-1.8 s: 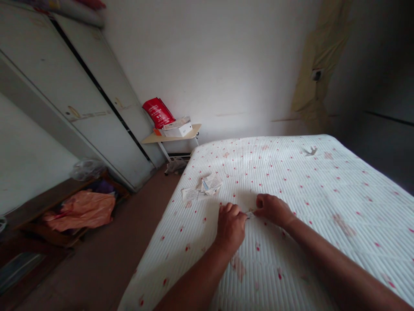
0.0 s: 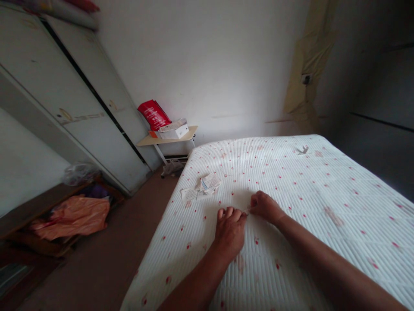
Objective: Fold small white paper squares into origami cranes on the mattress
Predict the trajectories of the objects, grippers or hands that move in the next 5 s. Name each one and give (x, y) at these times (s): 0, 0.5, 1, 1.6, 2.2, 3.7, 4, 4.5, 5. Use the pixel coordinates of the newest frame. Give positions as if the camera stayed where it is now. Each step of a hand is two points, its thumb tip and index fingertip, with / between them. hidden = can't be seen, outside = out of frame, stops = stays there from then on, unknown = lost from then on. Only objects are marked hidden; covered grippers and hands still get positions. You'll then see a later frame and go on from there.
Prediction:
left hand: (245, 221)/(248, 216) (244, 222)/(248, 216) (242, 228)/(247, 221) (242, 229)/(247, 221) (242, 229)/(247, 221) (244, 224)/(246, 213) (242, 223)/(247, 213) (239, 221)/(249, 217) (241, 217)/(247, 217)
right hand: (254, 209)/(253, 209) (250, 209)/(253, 208) (249, 208)/(252, 207) (251, 204)/(255, 205) (255, 207)/(256, 205) (257, 212)/(244, 206) stops

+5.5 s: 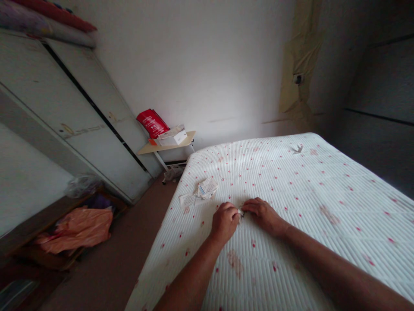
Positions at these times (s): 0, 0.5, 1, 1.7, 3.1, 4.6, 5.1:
left hand: (237, 215)/(239, 218) (237, 212)/(239, 215) (236, 208)/(237, 211) (235, 211)/(238, 214) (238, 214)/(240, 217) (241, 224)/(246, 223) (242, 225)/(245, 224)
right hand: (254, 212)/(241, 212) (256, 213)/(241, 212) (249, 211)/(241, 212) (244, 211)/(243, 212) (248, 213)/(244, 213) (247, 209)/(246, 212) (248, 209)/(247, 211)

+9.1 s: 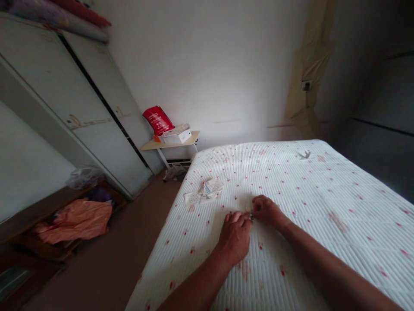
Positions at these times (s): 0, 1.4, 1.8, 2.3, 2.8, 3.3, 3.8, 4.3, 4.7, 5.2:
left hand: (246, 230)/(254, 226) (249, 222)/(252, 219) (249, 223)/(254, 220) (248, 225)/(254, 217) (248, 224)/(254, 218) (248, 225)/(254, 217) (248, 225)/(254, 218) (246, 224)/(253, 216) (248, 212)/(255, 211) (249, 211)/(254, 212)
right hand: (255, 213)/(256, 214) (255, 211)/(254, 212) (255, 209)/(255, 210) (254, 205)/(255, 206) (249, 212)/(249, 204) (247, 200)/(249, 198) (251, 210)/(249, 201) (259, 199)/(259, 201) (264, 212)/(264, 217) (265, 209)/(263, 212)

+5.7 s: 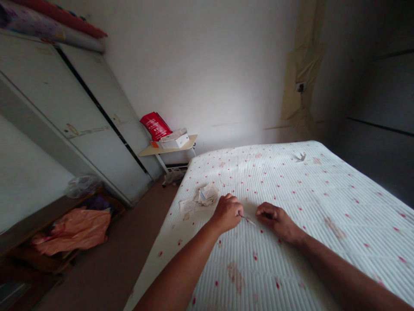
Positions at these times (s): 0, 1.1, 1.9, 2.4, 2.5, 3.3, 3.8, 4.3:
small folded white paper: (247, 219) (248, 229) (246, 223) stops
left hand: (239, 215)/(241, 217) (239, 232)/(244, 232) (240, 231)/(246, 229) (240, 237)/(246, 231) (240, 238)/(247, 232) (241, 239)/(249, 229) stops
right hand: (260, 218)/(259, 219) (251, 226)/(249, 232) (251, 222)/(250, 227) (251, 222)/(250, 225) (251, 222)/(250, 225) (252, 221)/(250, 223) (246, 216)/(245, 217) (246, 217)/(244, 219)

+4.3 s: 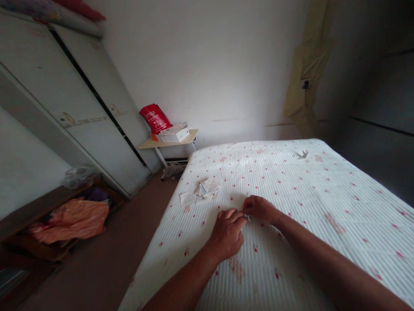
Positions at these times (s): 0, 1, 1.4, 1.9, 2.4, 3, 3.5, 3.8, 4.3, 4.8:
left hand: (239, 231)/(251, 221) (240, 232)/(253, 221) (240, 232)/(254, 221) (239, 232)/(251, 222) (239, 231)/(252, 220) (238, 231)/(252, 219) (245, 223)/(248, 220) stops
right hand: (246, 211)/(245, 213) (249, 210)/(247, 210) (252, 213)/(250, 212) (249, 213)/(250, 209) (247, 208)/(250, 206) (249, 206)/(248, 202) (254, 211)/(248, 216) (260, 212)/(255, 215) (254, 217)/(253, 218) (261, 215)/(260, 216)

